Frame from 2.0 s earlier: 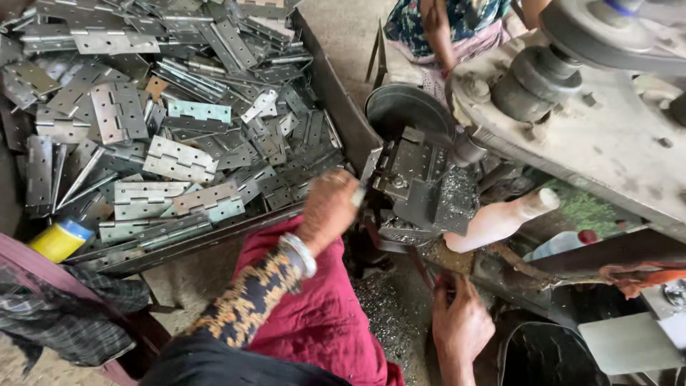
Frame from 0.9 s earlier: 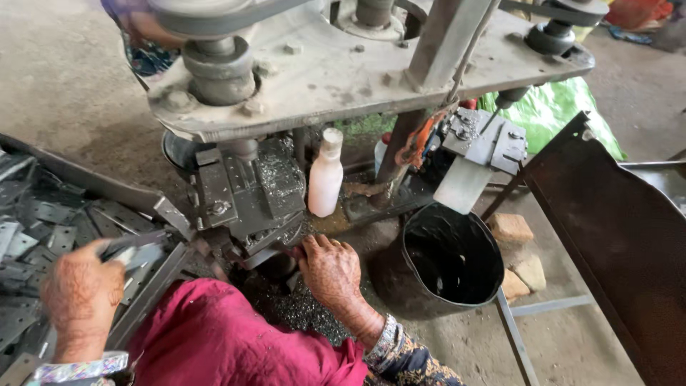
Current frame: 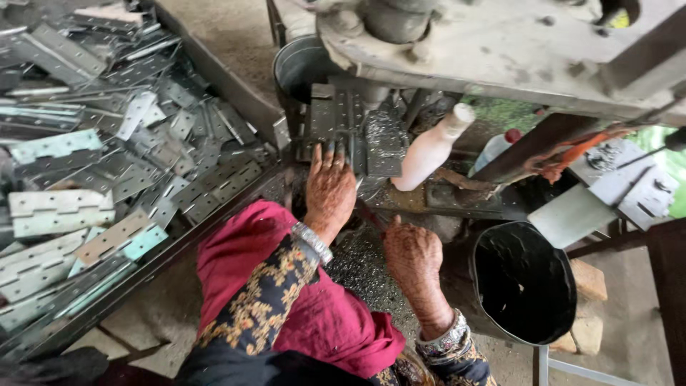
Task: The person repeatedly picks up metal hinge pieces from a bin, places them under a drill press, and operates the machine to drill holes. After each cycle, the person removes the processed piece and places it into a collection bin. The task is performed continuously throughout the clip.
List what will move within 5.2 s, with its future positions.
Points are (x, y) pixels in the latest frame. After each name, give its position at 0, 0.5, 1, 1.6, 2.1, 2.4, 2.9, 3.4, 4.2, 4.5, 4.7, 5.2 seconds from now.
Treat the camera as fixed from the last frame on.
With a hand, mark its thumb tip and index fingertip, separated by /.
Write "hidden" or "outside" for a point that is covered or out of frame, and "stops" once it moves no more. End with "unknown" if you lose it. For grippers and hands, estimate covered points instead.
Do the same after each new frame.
drill press lever handle: (373, 218) (371, 243) (368, 237) (378, 230) (374, 248) (378, 242) (372, 226) (376, 212) (377, 234) (371, 226) (374, 234) (371, 241)
steel hinge: (341, 148) (336, 145) (335, 140) (334, 127) (336, 114) (341, 135) (344, 146) (340, 150) (340, 133) (333, 133) (335, 127) (331, 124)
left hand: (359, 177)/(343, 155) (359, 170)/(346, 151) (347, 162)/(338, 144) (345, 150)/(340, 142) (342, 140)/(339, 131) (356, 159)/(350, 143) (351, 165)/(349, 151) (364, 183)/(348, 160) (350, 160)/(336, 143) (347, 161)/(334, 142) (347, 159)/(335, 141) (342, 154)/(337, 143)
right hand: (396, 231)/(400, 229) (379, 262)/(386, 261) (379, 253)/(386, 257) (387, 255)/(391, 252) (379, 261)/(396, 251) (392, 268)/(397, 254) (381, 249)/(387, 242) (388, 239)/(392, 232) (378, 253)/(393, 253) (375, 243)/(391, 241) (374, 255)/(388, 252) (371, 255)/(384, 251)

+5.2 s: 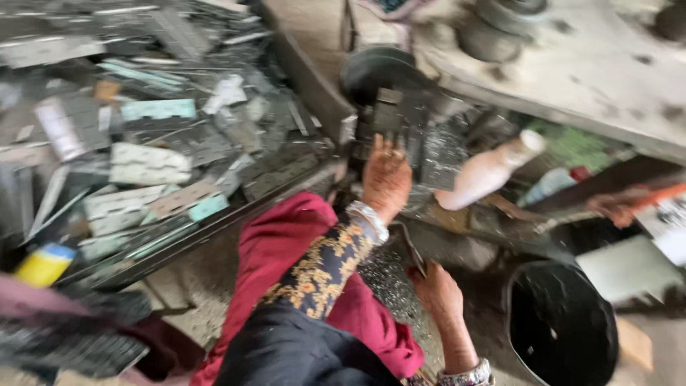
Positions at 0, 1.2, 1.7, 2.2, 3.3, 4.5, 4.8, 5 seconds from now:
drill press lever handle: (415, 257) (411, 232) (420, 241) (427, 244) (442, 252) (408, 260) (410, 240) (410, 264)
steel hinge: hidden hidden hidden hidden (408, 214) (390, 150) (388, 150) (392, 143)
left hand: (406, 168)/(403, 156) (322, 176)/(322, 172) unknown
right hand: (413, 271)/(426, 271) (422, 253)/(439, 241) (426, 259)/(439, 253) (430, 266)/(443, 258) (439, 260)/(469, 237) (415, 277)/(429, 279) (419, 264)/(437, 266) (415, 278)/(430, 277)

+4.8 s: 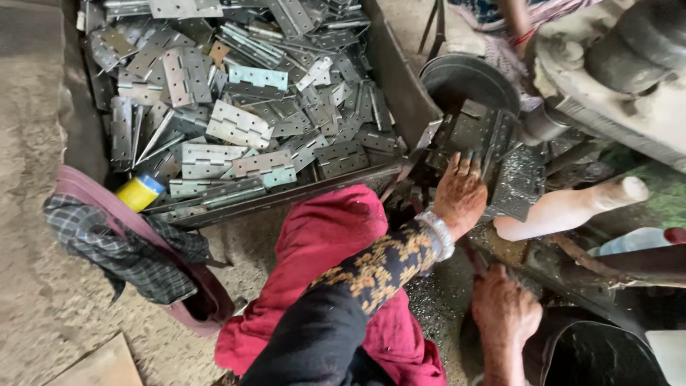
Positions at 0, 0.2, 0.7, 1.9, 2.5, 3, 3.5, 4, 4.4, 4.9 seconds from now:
drill press lever handle: (473, 255) (467, 278) (462, 282) (489, 259) (489, 267) (470, 259) (476, 274) (476, 269) (470, 270) (485, 271)
steel hinge: (477, 159) (483, 154) (485, 156) (503, 183) (490, 188) (477, 173) (487, 172) (489, 160) (488, 156) (506, 146)
left hand: (479, 192)/(473, 181) (486, 186)/(483, 173) (491, 179)/(488, 164) (492, 199)/(491, 185) (486, 219)/(480, 195) (485, 200)/(478, 172) (489, 200)/(485, 182) (486, 186)/(487, 168) (489, 184)/(482, 174) (472, 175)/(466, 168)
right hand: (476, 281)/(495, 289) (469, 294)/(485, 298) (465, 304)/(480, 301) (485, 291)/(494, 289) (486, 295)/(493, 292) (486, 284)/(492, 285) (477, 292)/(491, 296) (480, 295)/(497, 296) (475, 296)/(489, 299) (486, 293)/(506, 285)

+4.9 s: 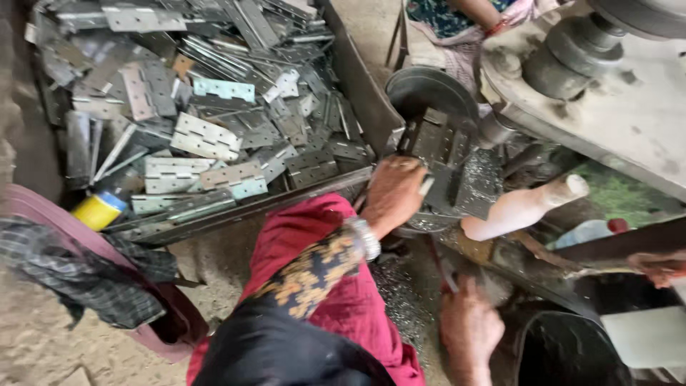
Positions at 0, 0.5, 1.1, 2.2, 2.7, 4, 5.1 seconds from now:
drill press lever handle: (443, 268) (453, 240) (451, 243) (464, 246) (452, 270) (455, 294) (569, 333)
steel hinge: (345, 118) (340, 119) (340, 119) (442, 193) (451, 171) (452, 174) (454, 182)
left hand: (424, 177)/(418, 170) (353, 151)/(352, 140) (344, 147)/(346, 144) (441, 218)/(439, 195) (455, 200)/(448, 182) (451, 187)/(449, 171) (436, 198)/(431, 188)
right hand: (445, 288)/(463, 279) (488, 237)/(493, 241) (485, 237)/(494, 244) (469, 260)/(481, 253) (442, 299)/(455, 300) (427, 304)/(441, 310) (450, 291)/(458, 292)

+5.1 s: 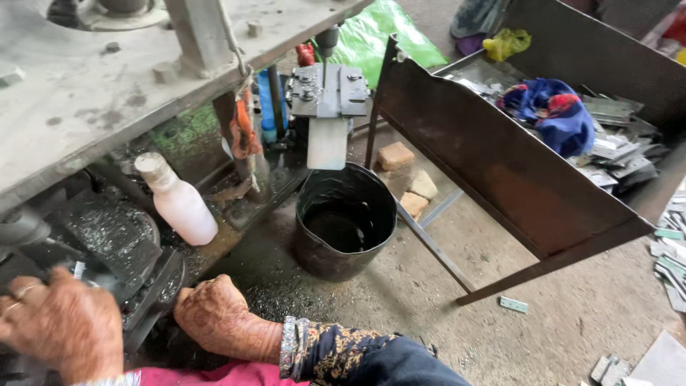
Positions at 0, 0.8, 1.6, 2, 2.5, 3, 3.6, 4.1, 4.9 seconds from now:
drill press lever handle: (166, 306) (187, 298) (173, 308) (173, 308) (173, 308) (175, 284) (157, 292) (112, 326) (158, 333)
steel hinge: (66, 277) (87, 284) (95, 288) (95, 291) (88, 295) (81, 300) (78, 291) (58, 294) (67, 282)
left hand: (92, 294)/(72, 298) (126, 297)/(87, 293) (123, 303)/(87, 298) (124, 306)/(85, 300) (120, 315)/(91, 307) (121, 328)/(82, 306) (104, 309)/(90, 305) (104, 304)/(79, 298) (103, 280)/(69, 276)
right hand: (198, 316)/(204, 306) (204, 319)/(210, 308) (338, 335)/(346, 331) (337, 315)/(346, 321) (238, 356)/(223, 353) (161, 302)/(171, 291) (166, 297)/(173, 295) (176, 294)/(178, 286) (219, 307)/(230, 298)

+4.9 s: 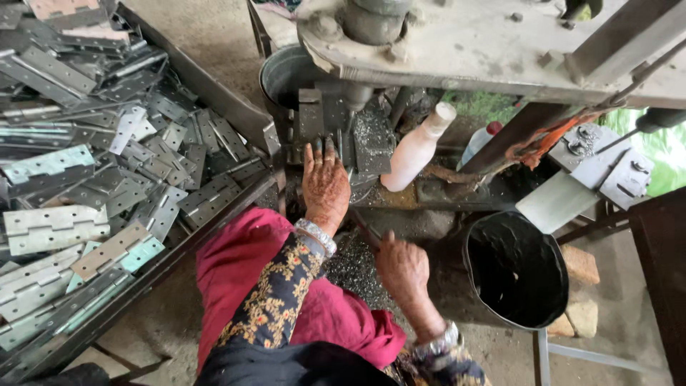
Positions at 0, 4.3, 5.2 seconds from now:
drill press lever handle: (367, 232) (428, 245) (401, 237)
steel hinge: (331, 148) (354, 137) (354, 137)
left hand: (348, 164)/(334, 145) (205, 194)/(201, 180) (205, 186)/(203, 184)
right hand: (384, 245)/(394, 246) (377, 240)/(385, 233) (376, 238)/(385, 233)

